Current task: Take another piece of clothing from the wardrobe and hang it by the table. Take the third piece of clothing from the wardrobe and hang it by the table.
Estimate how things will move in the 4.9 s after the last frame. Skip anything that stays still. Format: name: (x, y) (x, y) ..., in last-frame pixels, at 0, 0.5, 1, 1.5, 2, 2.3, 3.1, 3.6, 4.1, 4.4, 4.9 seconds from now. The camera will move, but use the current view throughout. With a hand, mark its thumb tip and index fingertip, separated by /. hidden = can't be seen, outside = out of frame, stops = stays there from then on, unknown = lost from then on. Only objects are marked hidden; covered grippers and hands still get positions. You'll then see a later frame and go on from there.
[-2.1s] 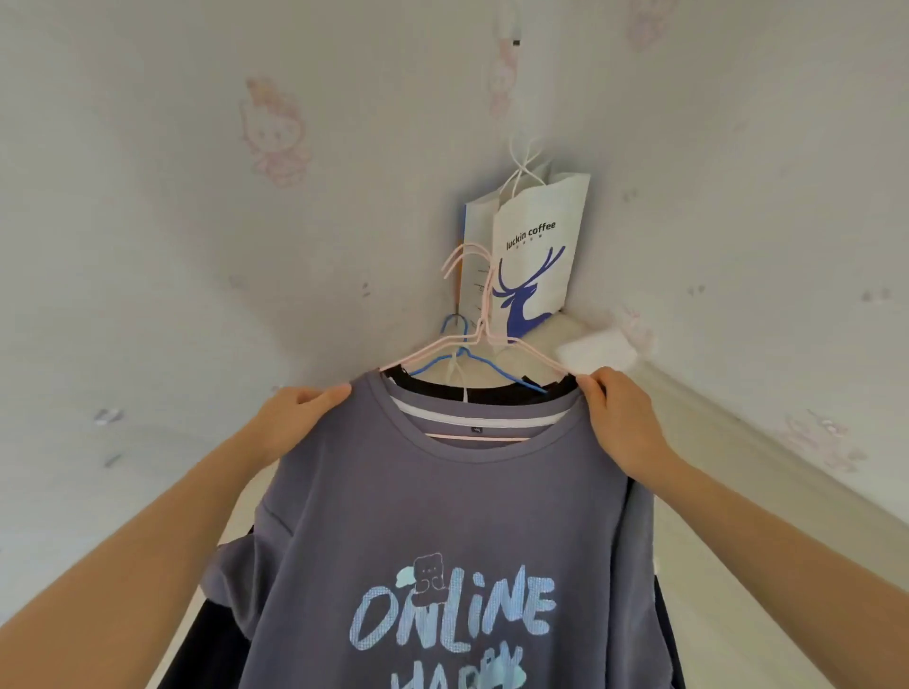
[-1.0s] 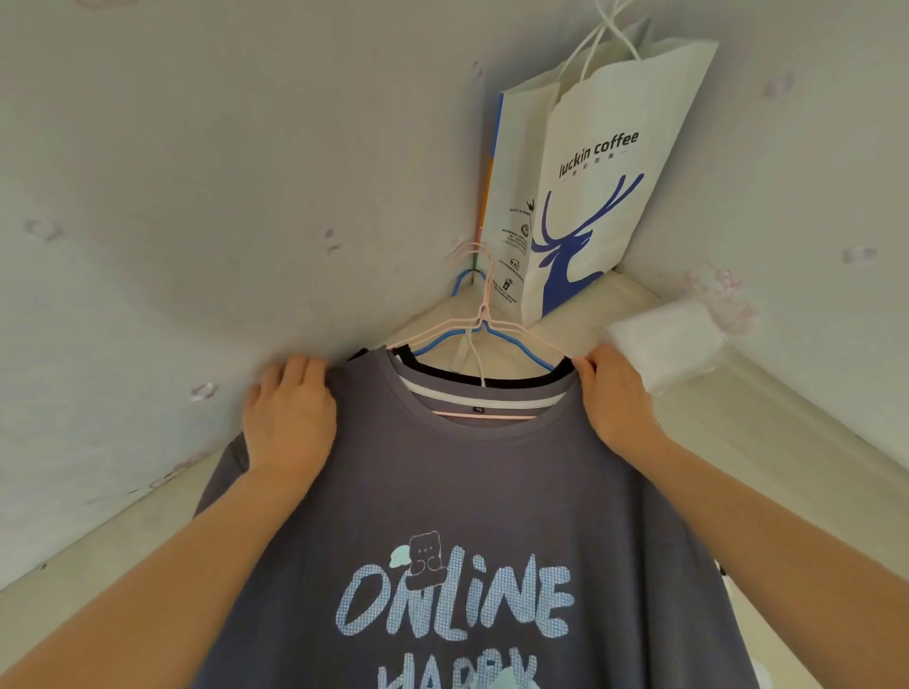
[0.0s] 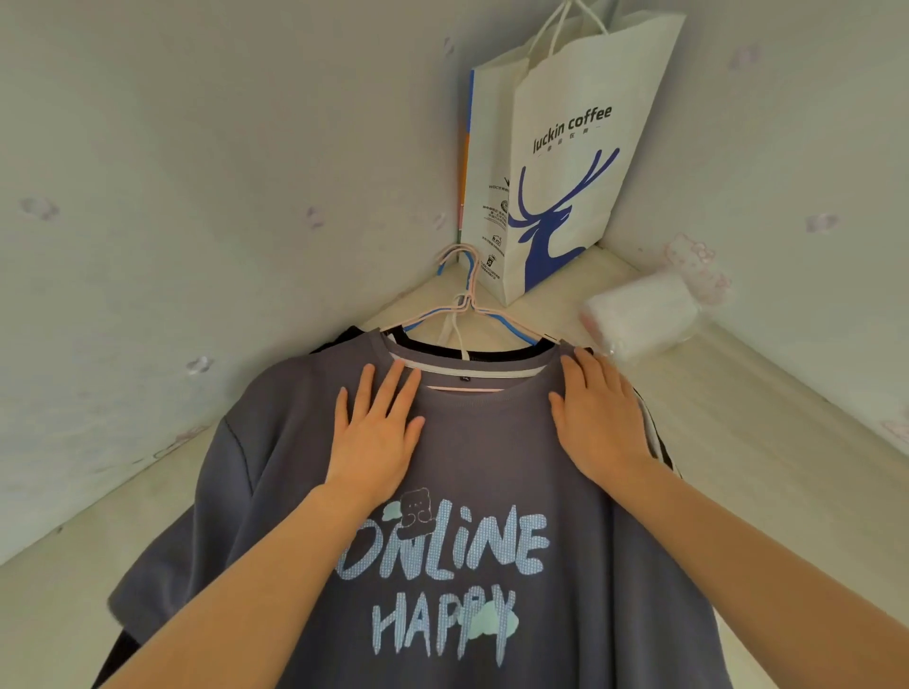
left hand: (418, 416)/(411, 368) (413, 614)/(406, 553) outside outside unknown
right hand: (559, 399)/(573, 364) (537, 620)/(549, 563) outside outside unknown

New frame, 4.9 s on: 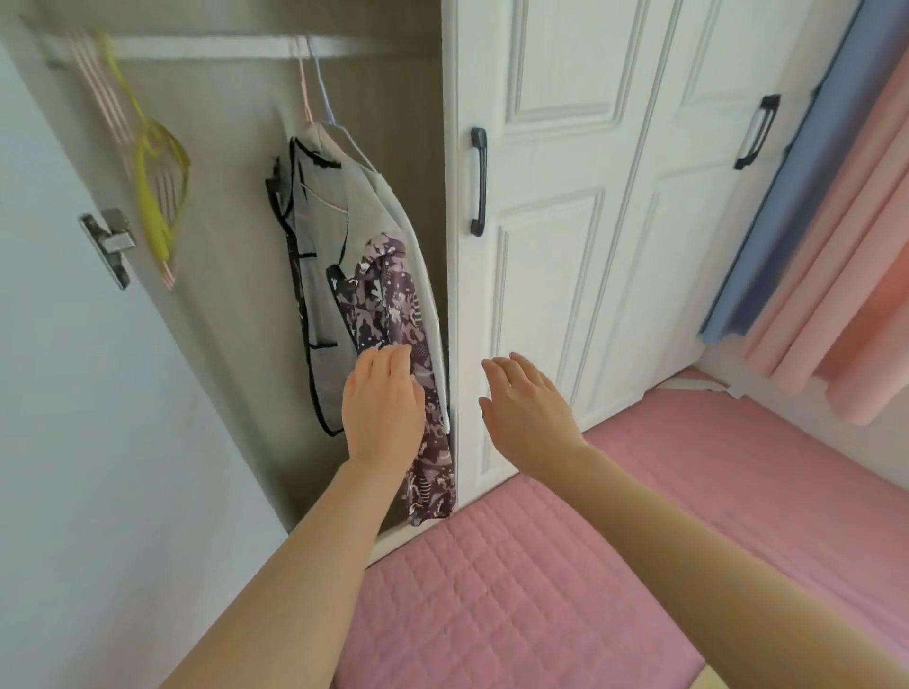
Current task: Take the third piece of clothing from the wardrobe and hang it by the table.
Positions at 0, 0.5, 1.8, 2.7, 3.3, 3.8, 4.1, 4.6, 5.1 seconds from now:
camouflage jacket on pink hanger: (355, 305) (355, 305) (349, 303) (337, 369) (370, 539) outside outside hidden hidden
white T-shirt on blue hanger: (419, 291) (419, 291) (405, 290) (425, 348) (485, 501) outside outside hidden hidden
left hand: (409, 381)/(404, 353) (379, 232)/(378, 196) (317, 128)/(322, 124) (316, 174)/(318, 179) (303, 298)/(303, 314) (275, 624)/(298, 619) unknown
right hand: (487, 401)/(493, 364) (426, 234)/(418, 215) (374, 156)/(362, 159) (398, 200)/(387, 208) (438, 322)/(419, 333) outside unknown

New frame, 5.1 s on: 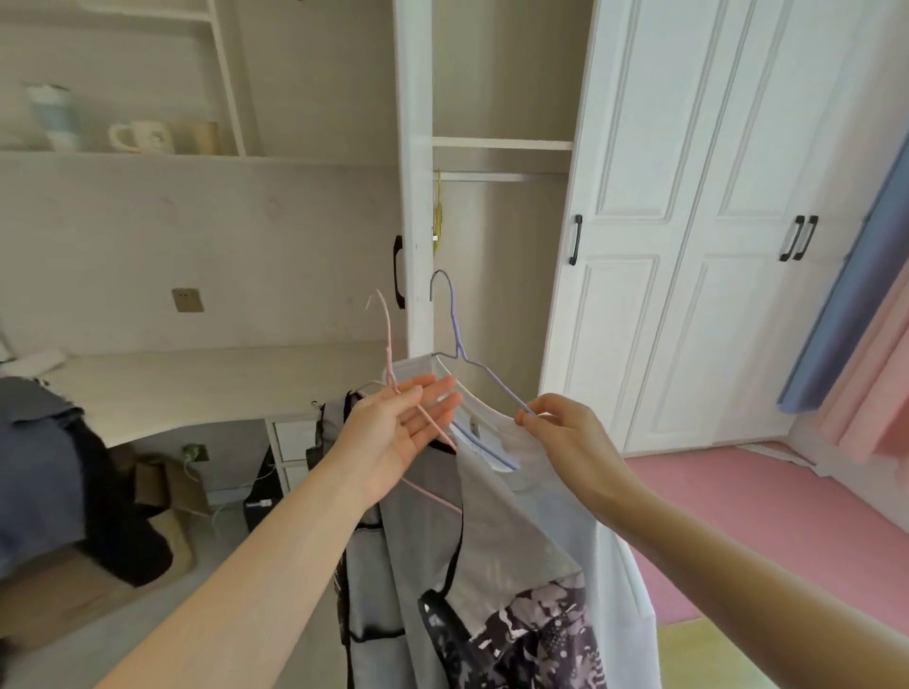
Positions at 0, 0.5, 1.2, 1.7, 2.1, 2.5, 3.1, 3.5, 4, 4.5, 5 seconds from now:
camouflage jacket on pink hanger: (462, 582) (339, 559) (198, 567) (162, 571) (135, 535) (116, 520) (32, 479) outside outside outside outside
white T-shirt on blue hanger: (596, 561) (460, 535) (275, 549) (222, 514) outside outside outside outside outside (17, 357) (47, 384)
left hand: (425, 390)/(438, 381) (247, 372)/(270, 363) (16, 356)/(53, 345) outside/(12, 358) outside outside outside outside outside outside outside
right hand: (528, 411)/(515, 425) (332, 381)/(328, 400) (99, 408)/(89, 422) (19, 399)/(31, 386) (32, 344)/(51, 351) (25, 310)/(42, 319) outside outside outside outside outside

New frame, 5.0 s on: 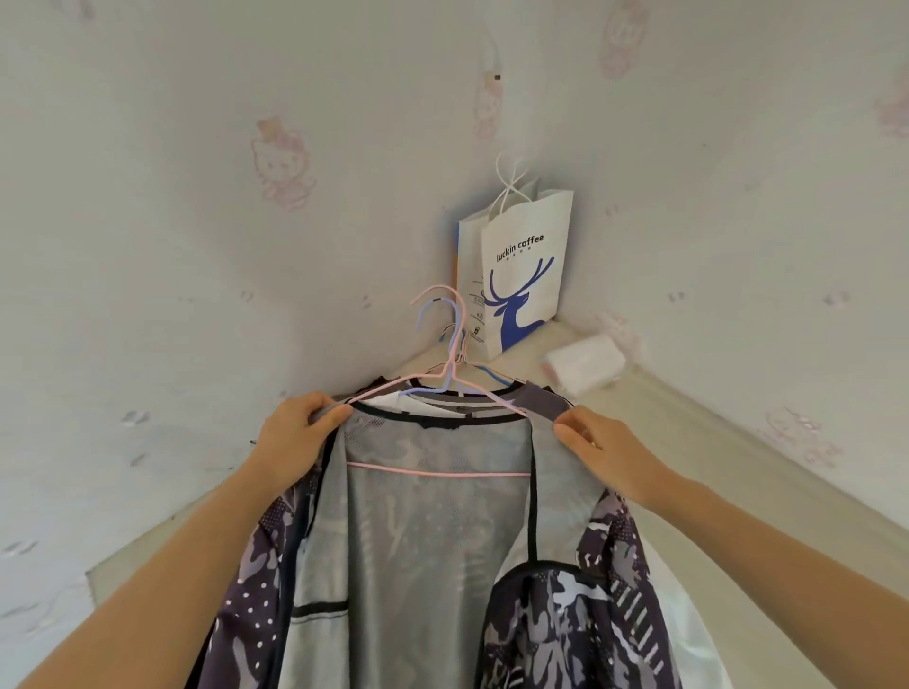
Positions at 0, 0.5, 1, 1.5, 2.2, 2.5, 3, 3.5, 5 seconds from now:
camouflage jacket on pink hanger: (433, 575) (449, 554) (457, 543) (456, 545) (459, 552) (452, 573) stops
white T-shirt on blue hanger: (682, 625) (675, 565) (667, 566) (665, 558) (665, 553) (682, 590) stops
left hand: (346, 406)/(341, 423) (376, 356)/(365, 375) (397, 347)/(385, 364) (378, 363)/(384, 357) (394, 380)/(394, 374) (411, 409)/(404, 388) (419, 494)/(411, 463) outside/(407, 660) unknown
right hand: (557, 427)/(554, 436) (558, 372)/(563, 385) (547, 358)/(552, 370) (544, 360)/(548, 371) (537, 379)/(542, 374) (527, 403)/(530, 390) (519, 493)/(531, 454) outside/(529, 669) unknown

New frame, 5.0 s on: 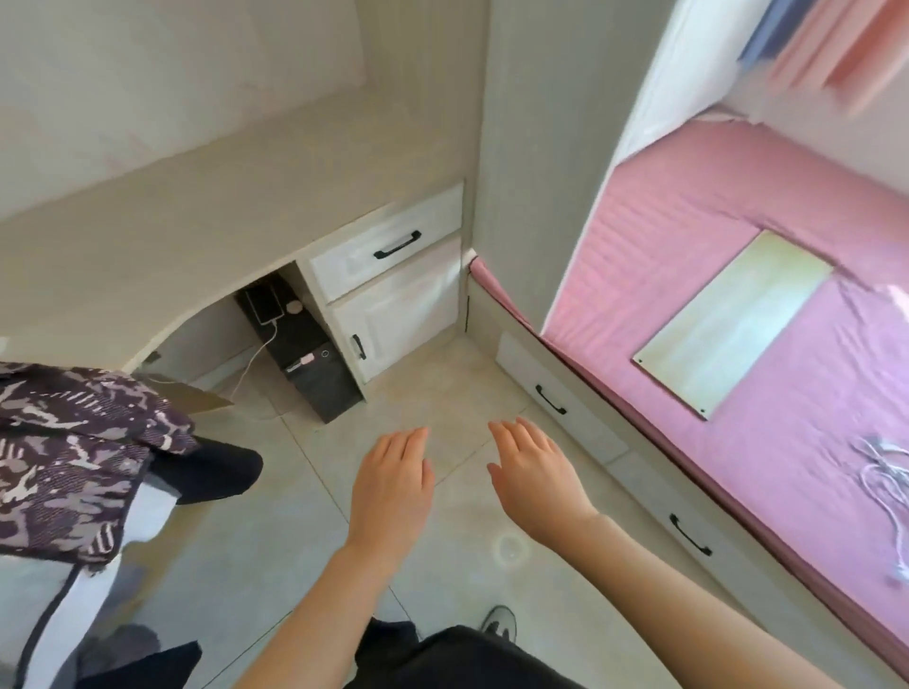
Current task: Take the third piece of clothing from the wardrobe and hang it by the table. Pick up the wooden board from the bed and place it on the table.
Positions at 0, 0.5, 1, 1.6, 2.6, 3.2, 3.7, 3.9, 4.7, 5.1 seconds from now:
wooden board: (734, 320) (734, 320) (734, 320) (734, 320) (742, 318) (731, 332) (702, 353) (694, 357) (660, 383) (656, 384)
left hand: (425, 468)/(425, 436) (609, 442)/(613, 418) (696, 352)/(701, 338) (745, 305)/(740, 299) (671, 343)/(660, 332) (659, 352)/(649, 332) (629, 367)/(617, 364) (646, 353)/(633, 347) (626, 362)/(614, 345) (629, 358)/(616, 354)
right hand: (494, 483)/(500, 438) (689, 474)/(701, 438) (780, 420)/(789, 399) (847, 352)/(845, 347) (748, 369)/(748, 375) (729, 366)/(731, 376) (711, 396)/(710, 410) (729, 376)/(726, 388) (691, 388)/(691, 406) (695, 392)/(695, 410)

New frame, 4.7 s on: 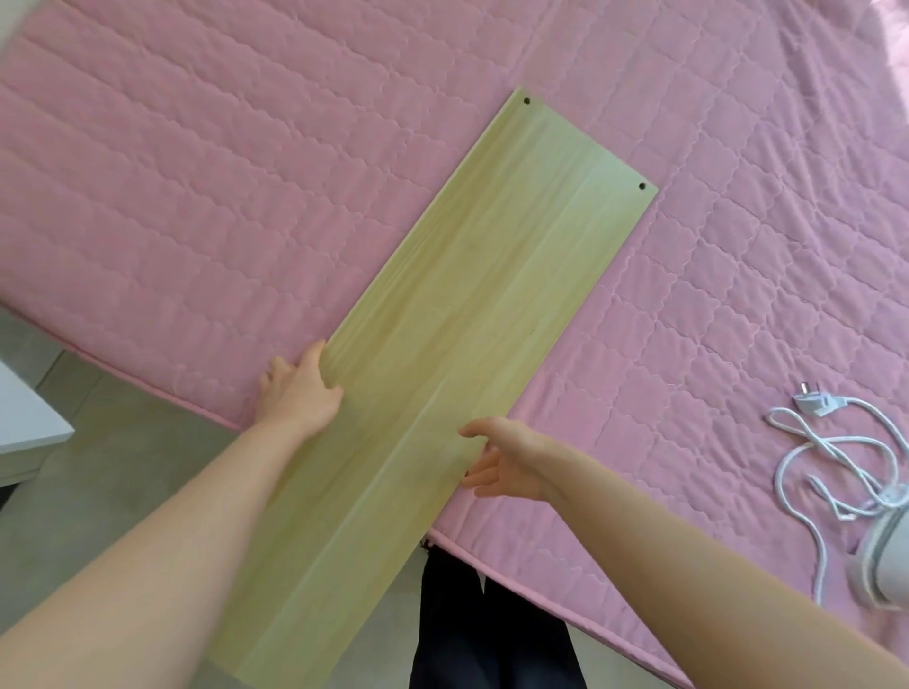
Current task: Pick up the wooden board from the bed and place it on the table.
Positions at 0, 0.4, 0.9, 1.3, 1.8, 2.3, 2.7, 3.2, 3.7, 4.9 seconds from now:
wooden board: (426, 391) (417, 398) (417, 412) (445, 459) (473, 482) (456, 650) hidden hidden hidden hidden
left hand: (336, 385)/(315, 340) (336, 380)/(314, 371) (340, 409)/(321, 396) (384, 474)/(363, 452) (425, 548)/(428, 472) outside unknown
right hand: (457, 434)/(480, 437) (473, 432)/(488, 446) (471, 374)/(452, 322) (475, 402)/(412, 382) (545, 413)/(483, 420) (621, 565)/(502, 614) unknown

